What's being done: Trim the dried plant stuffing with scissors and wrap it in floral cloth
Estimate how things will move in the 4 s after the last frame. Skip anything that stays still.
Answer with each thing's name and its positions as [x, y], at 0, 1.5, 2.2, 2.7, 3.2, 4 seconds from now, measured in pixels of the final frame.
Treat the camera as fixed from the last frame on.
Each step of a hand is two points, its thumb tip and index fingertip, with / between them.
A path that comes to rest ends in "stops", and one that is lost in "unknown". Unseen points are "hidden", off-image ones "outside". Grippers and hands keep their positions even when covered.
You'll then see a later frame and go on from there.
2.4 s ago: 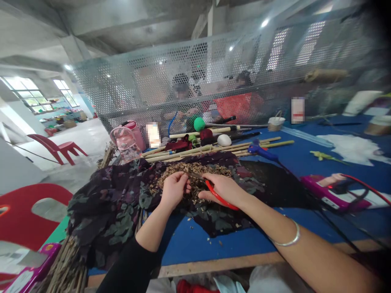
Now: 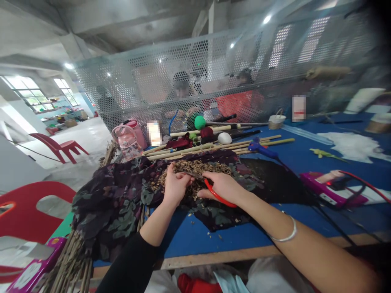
red-handled scissors: [210, 186] [215, 184] [221, 173] [225, 169] stops
left hand: [190, 175]/[175, 163] [187, 177]/[182, 167] [178, 174]/[180, 171] [208, 180]/[206, 167] [192, 178]/[196, 177] [190, 168]/[191, 165]
right hand: [199, 192]/[202, 180] [205, 189]/[205, 176] [209, 176]/[211, 167] [213, 170]/[214, 162] stops

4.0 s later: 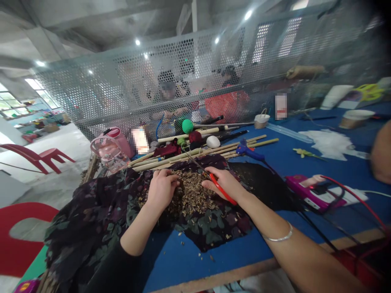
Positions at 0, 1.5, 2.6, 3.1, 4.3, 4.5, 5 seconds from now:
red-handled scissors: [214, 180] [200, 195] [201, 196] [201, 196] [211, 187] [212, 184] [212, 183]
left hand: [178, 181]/[179, 177] [182, 182]/[180, 180] [174, 182]/[174, 178] [181, 184]/[176, 180] [174, 182]/[177, 181] [176, 191]/[173, 183] [168, 182]/[168, 178]
right hand: [202, 182]/[203, 173] [189, 203]/[191, 183] [190, 206]/[191, 183] [188, 206]/[191, 183] [202, 196]/[201, 192] [202, 193]/[200, 186] [200, 190]/[200, 183]

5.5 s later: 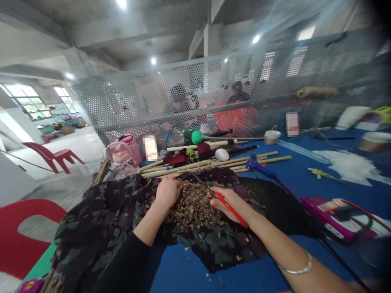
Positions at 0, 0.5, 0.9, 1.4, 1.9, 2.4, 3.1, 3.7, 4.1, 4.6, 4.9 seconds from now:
red-handled scissors: [219, 198] [213, 204] [207, 209] [208, 212] [212, 211] [218, 204] [218, 204] [212, 208] [212, 207] [211, 208] [209, 209]
left hand: [181, 185]/[182, 188] [174, 188]/[175, 185] [184, 194]/[183, 190] [185, 195]/[183, 195] [191, 198]/[190, 195] [170, 182]/[168, 178] [180, 185]/[180, 187] [186, 193]/[184, 190] [184, 190]/[184, 189] [182, 192]/[182, 193] [182, 193]/[181, 192]
right hand: [208, 201]/[207, 193] [200, 208]/[203, 196] [195, 218]/[197, 196] [196, 215]/[201, 204] [201, 218]/[202, 204] [205, 210]/[206, 194] [204, 208]/[206, 195] [200, 213]/[201, 197] [200, 211]/[206, 202] [199, 209]/[209, 209] [198, 217]/[200, 197]

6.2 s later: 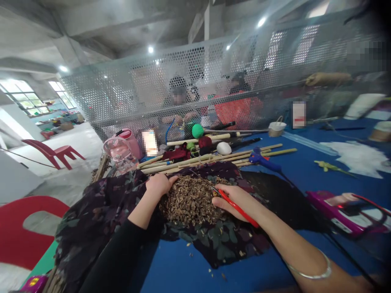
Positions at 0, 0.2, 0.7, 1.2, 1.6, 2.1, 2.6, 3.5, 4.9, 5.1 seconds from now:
red-handled scissors: [225, 196] [227, 192] [228, 190] [228, 190] [224, 195] [214, 205] [213, 205] [226, 194] [223, 195] [222, 195]
left hand: [177, 175]/[166, 181] [181, 172]/[167, 177] [186, 186]/[186, 176] [203, 192]/[210, 193] [187, 183]/[186, 180] [192, 189]/[188, 186] [188, 188]/[185, 187] [195, 178]/[186, 175] [190, 192]/[197, 187] [193, 196]/[197, 187]
right hand: [211, 200]/[214, 193] [213, 193]/[214, 184] [214, 191]/[214, 184] [214, 189]/[214, 182] [210, 197]/[212, 186] [201, 210]/[205, 193] [200, 207]/[212, 208] [212, 194]/[215, 184] [210, 194]/[212, 185] [209, 195]/[211, 185]

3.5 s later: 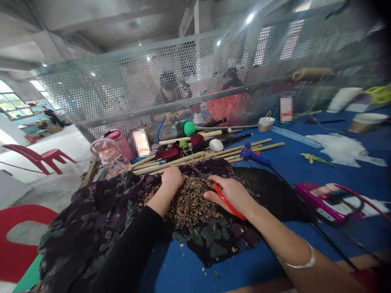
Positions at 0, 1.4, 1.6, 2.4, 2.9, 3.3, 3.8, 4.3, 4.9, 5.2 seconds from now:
red-handled scissors: [218, 191] [215, 193] [214, 193] [212, 195] [209, 199] [208, 200] [204, 204] stops
left hand: [188, 177]/[179, 174] [182, 192]/[189, 186] [186, 196]/[190, 187] [186, 200]/[188, 187] [172, 185]/[174, 186] [179, 192]/[177, 185] [182, 194]/[177, 191] [180, 193]/[176, 192] [177, 190]/[175, 192] [177, 190]/[176, 192]
right hand: [204, 192]/[208, 182] [203, 193]/[205, 183] [201, 194]/[204, 183] [200, 197]/[203, 185] [196, 203]/[201, 190] [196, 208]/[200, 191] [194, 214]/[195, 195] [192, 209]/[204, 210] stops

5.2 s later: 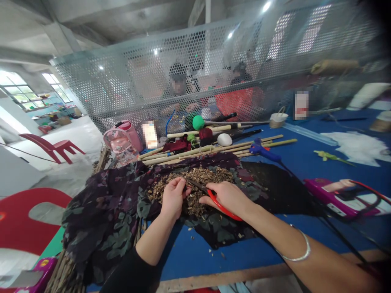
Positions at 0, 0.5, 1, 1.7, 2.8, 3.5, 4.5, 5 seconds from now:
left hand: [188, 178]/[185, 181] [187, 178]/[184, 181] [193, 180]/[191, 183] [189, 178]/[189, 181] [187, 181]/[186, 181] [192, 182]/[182, 180] [190, 183]/[179, 183] [188, 180]/[177, 182]
right hand: [201, 198]/[212, 197] [200, 197]/[213, 198] [195, 202]/[203, 186] [197, 198]/[204, 188] [199, 201]/[202, 183] [196, 203]/[200, 186] [197, 198]/[205, 194] [200, 196]/[203, 188]

